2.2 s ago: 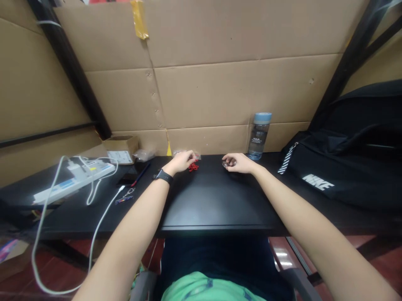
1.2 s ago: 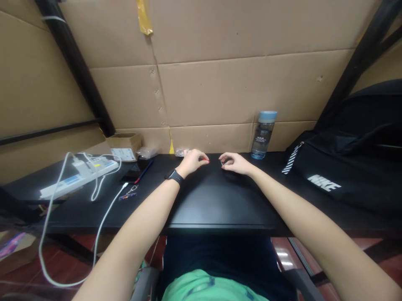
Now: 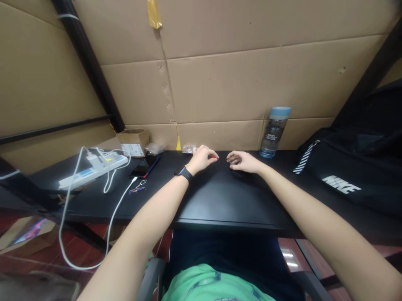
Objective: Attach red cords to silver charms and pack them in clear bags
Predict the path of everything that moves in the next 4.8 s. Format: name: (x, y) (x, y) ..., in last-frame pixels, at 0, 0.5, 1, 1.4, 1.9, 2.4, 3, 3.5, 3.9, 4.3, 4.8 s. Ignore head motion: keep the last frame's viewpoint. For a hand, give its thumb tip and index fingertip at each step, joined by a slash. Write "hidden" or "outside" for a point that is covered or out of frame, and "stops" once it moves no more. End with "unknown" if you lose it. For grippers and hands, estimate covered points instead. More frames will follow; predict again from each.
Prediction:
round silver charm: (230, 161) (228, 160) (227, 157) (226, 156) (224, 156) (221, 158) (226, 157) stops
short red cord: (217, 157) (219, 158) (224, 160) (223, 159) (222, 159) (219, 159) (223, 158) (225, 154) (220, 156) (221, 154) (224, 155)
left hand: (217, 159)/(218, 158) (220, 159)/(221, 158) (224, 160)/(224, 160) (224, 159)/(224, 160) (223, 159)/(223, 159) (221, 160)/(220, 162) (224, 158)/(224, 159) (226, 164)/(229, 142) (226, 163)/(226, 150) stops
right hand: (231, 169)/(228, 160) (230, 168)/(228, 155) (227, 166)/(226, 154) (226, 166)/(228, 153) (224, 166)/(226, 151) (225, 168)/(219, 154) (224, 156)/(227, 150) (229, 152)/(231, 147) (227, 152)/(228, 150) (229, 155)/(228, 155) (228, 158)/(227, 158)

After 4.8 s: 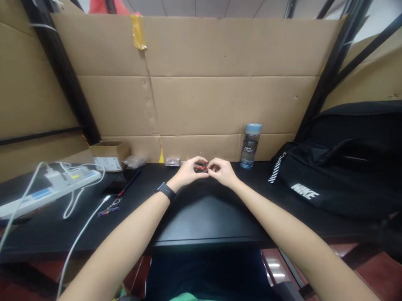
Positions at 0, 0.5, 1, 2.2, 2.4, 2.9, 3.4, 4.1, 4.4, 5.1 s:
round silver charm: (207, 168) (208, 168) (208, 166) (207, 172) (214, 171) stops
short red cord: (205, 168) (204, 168) (204, 166) (211, 172) (216, 168) stops
left hand: (209, 176)/(207, 164) (209, 177)/(207, 164) (209, 174)/(208, 162) (203, 176)/(206, 167) (201, 174)/(204, 166) (198, 168)/(201, 166) (191, 167)/(195, 166) (185, 167)/(191, 167) (183, 175)/(186, 174) (180, 175)/(179, 175)
right hand: (209, 170)/(208, 170) (209, 172)/(209, 171) (209, 169)/(209, 169) (212, 171)/(212, 173) (217, 168)/(216, 170) (236, 169)/(231, 164) (228, 174)/(226, 170) stops

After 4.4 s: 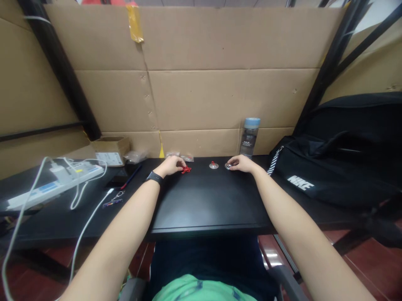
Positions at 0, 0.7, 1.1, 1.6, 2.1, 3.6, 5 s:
round silver charm: (228, 166) (228, 166) (228, 166) (226, 163) (219, 168) (209, 162) (206, 162)
short red cord: hidden (178, 168) (178, 163) (182, 158) (196, 176) (205, 164) (204, 162)
left hand: (183, 169)/(186, 168) (180, 169)/(180, 169) (179, 165)/(178, 167) (182, 159)/(181, 159) (195, 178)/(196, 178) (204, 164)/(205, 165) (205, 162)/(205, 164)
right hand: (229, 170)/(227, 165) (230, 170)/(228, 163) (229, 169)/(228, 163) (228, 168)/(224, 161) (218, 176)/(216, 169) (210, 170)/(208, 156) (206, 170)/(205, 159)

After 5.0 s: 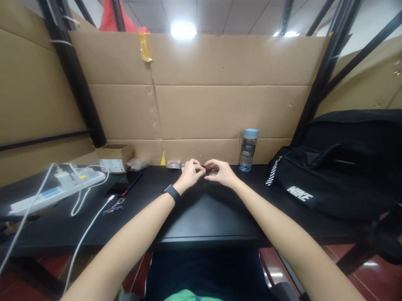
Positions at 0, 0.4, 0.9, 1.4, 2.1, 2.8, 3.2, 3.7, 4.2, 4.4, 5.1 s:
short red cord: (204, 171) (203, 174) (205, 184) (209, 191) (205, 172) stops
left hand: (205, 171)/(205, 172) (203, 174)/(203, 177) (206, 176)/(207, 176) (206, 191)/(208, 188) (206, 171)/(206, 172) (206, 170)/(206, 172) (205, 171)/(206, 172) (203, 171)/(204, 173) (204, 171)/(205, 173) (206, 170)/(207, 171) (208, 176)/(207, 164)
right hand: (205, 178)/(205, 168) (203, 182)/(202, 172) (206, 181)/(205, 170) (213, 178)/(211, 167) (208, 176)/(208, 164) (207, 176)/(207, 165) (207, 177)/(206, 166) (206, 179)/(203, 167) (204, 179)/(203, 166) (206, 178)/(206, 164) (211, 170)/(209, 170)

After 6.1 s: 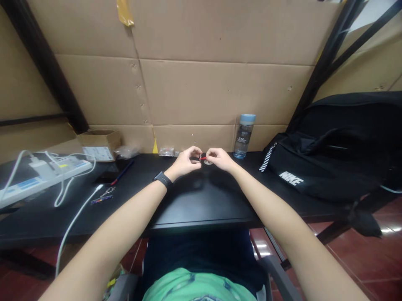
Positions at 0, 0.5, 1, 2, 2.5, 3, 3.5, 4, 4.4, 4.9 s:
round silver charm: (208, 162) (208, 162) (208, 162) (206, 165) (207, 169) (207, 170) (201, 151) stops
round silver charm: (201, 157) (201, 167) (204, 169) (196, 172) (197, 172) (195, 172) (199, 153) stops
short red cord: hidden hidden hidden (208, 162) (209, 165) (209, 165) (203, 149) (202, 151) (203, 152) (206, 152)
short red cord: (203, 158) (206, 162) (206, 167) (194, 169) (196, 169) (194, 168) (196, 151) (195, 152) (197, 153) (199, 153)
left hand: (200, 165)/(201, 155) (198, 170)/(206, 166) (197, 173)/(211, 171) (193, 168)/(197, 171) (196, 171)/(199, 168) (195, 170)/(195, 170) (198, 150)/(198, 150) (198, 150)/(198, 151) (200, 152)/(200, 153) (200, 153)/(199, 154)
right hand: (207, 160)/(207, 160) (209, 160)/(209, 161) (209, 162)/(209, 163) (209, 164)/(205, 164) (210, 167)/(208, 165) (209, 167)/(208, 168) (203, 151)/(204, 151) (200, 154)/(202, 153) (201, 154)/(201, 145) (200, 153)/(197, 149)

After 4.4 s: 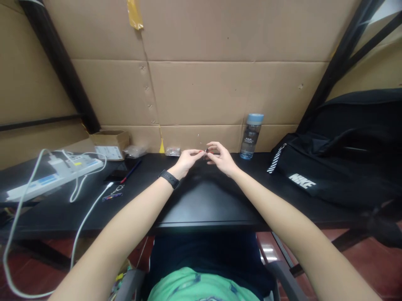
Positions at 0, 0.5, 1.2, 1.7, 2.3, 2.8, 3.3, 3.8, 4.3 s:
round silver charm: (207, 154) (207, 154) (213, 150) (213, 151) (211, 154) (219, 149) stops
round silver charm: (205, 155) (205, 155) (211, 151) (212, 152) (210, 154) (218, 150) (218, 152) stops
short red cord: (209, 153) (212, 152) (216, 151) (217, 152) (215, 155) (223, 151) (223, 152) hidden hidden
short red cord: (203, 154) (205, 153) (208, 152) (209, 153) (206, 154) (215, 151) (215, 151) (215, 152) (215, 155)
small clear plastic bag: hidden hidden hidden hidden (132, 141) (197, 143) (208, 151) (201, 152) (209, 164)
small clear plastic bag: hidden hidden hidden hidden (133, 142) (202, 144) (214, 152) (207, 176) (207, 176)
left hand: (206, 152)/(206, 153) (206, 153)/(206, 155) (137, 148)/(132, 141) (143, 152)/(141, 146) (135, 150)/(129, 139) (192, 149)/(199, 139) (202, 154)/(206, 146) (204, 158)/(203, 148) (199, 165)/(213, 159)
right hand: (207, 154)/(207, 146) (207, 154)/(204, 149) (210, 155)/(208, 148) (211, 155)/(208, 148) (209, 159)/(206, 151) (216, 155)/(213, 147) (217, 155)/(216, 148) stops

